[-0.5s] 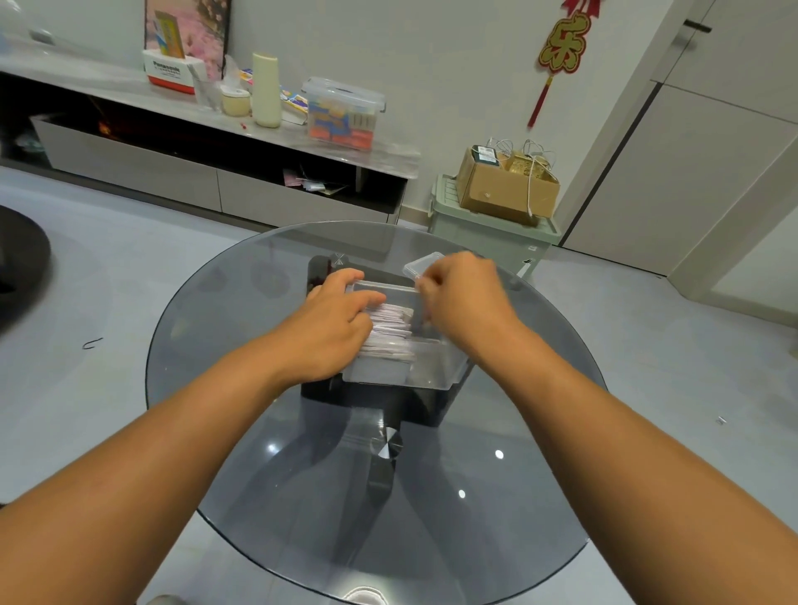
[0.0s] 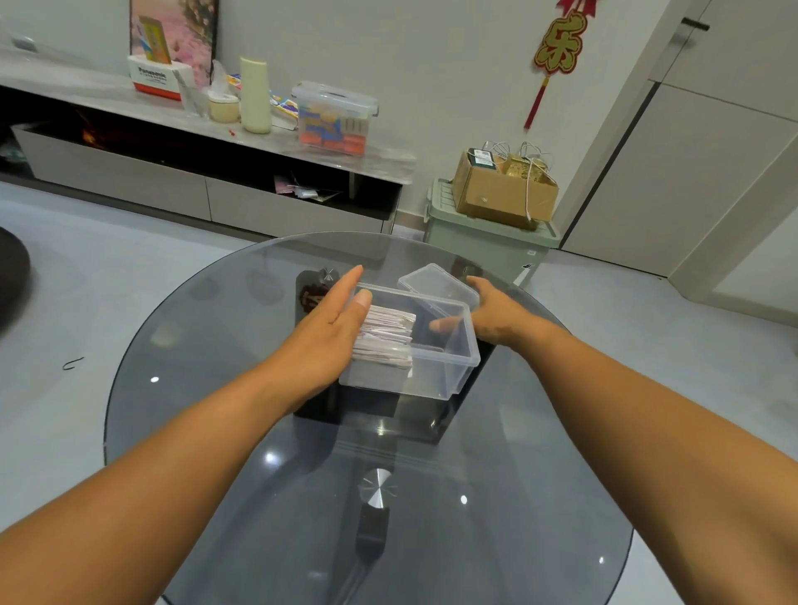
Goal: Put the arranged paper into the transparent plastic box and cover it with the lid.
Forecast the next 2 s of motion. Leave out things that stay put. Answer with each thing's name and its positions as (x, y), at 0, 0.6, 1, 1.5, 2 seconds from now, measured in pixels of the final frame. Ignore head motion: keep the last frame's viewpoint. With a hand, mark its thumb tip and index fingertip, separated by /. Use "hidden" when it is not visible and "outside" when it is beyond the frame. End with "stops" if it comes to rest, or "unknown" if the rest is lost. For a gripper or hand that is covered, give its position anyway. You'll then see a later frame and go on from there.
transparent plastic lid: (441, 291) (423, 304) (421, 323) (424, 322) (422, 311)
left hand: (369, 289)/(367, 258) (337, 242)/(357, 258) (375, 296)/(373, 265) (374, 297)/(371, 261) (375, 283)/(364, 263)
right hand: (426, 321)/(460, 284) (448, 332)/(431, 263) (434, 358)/(417, 305) (468, 312)/(488, 351) (482, 304)/(462, 311)

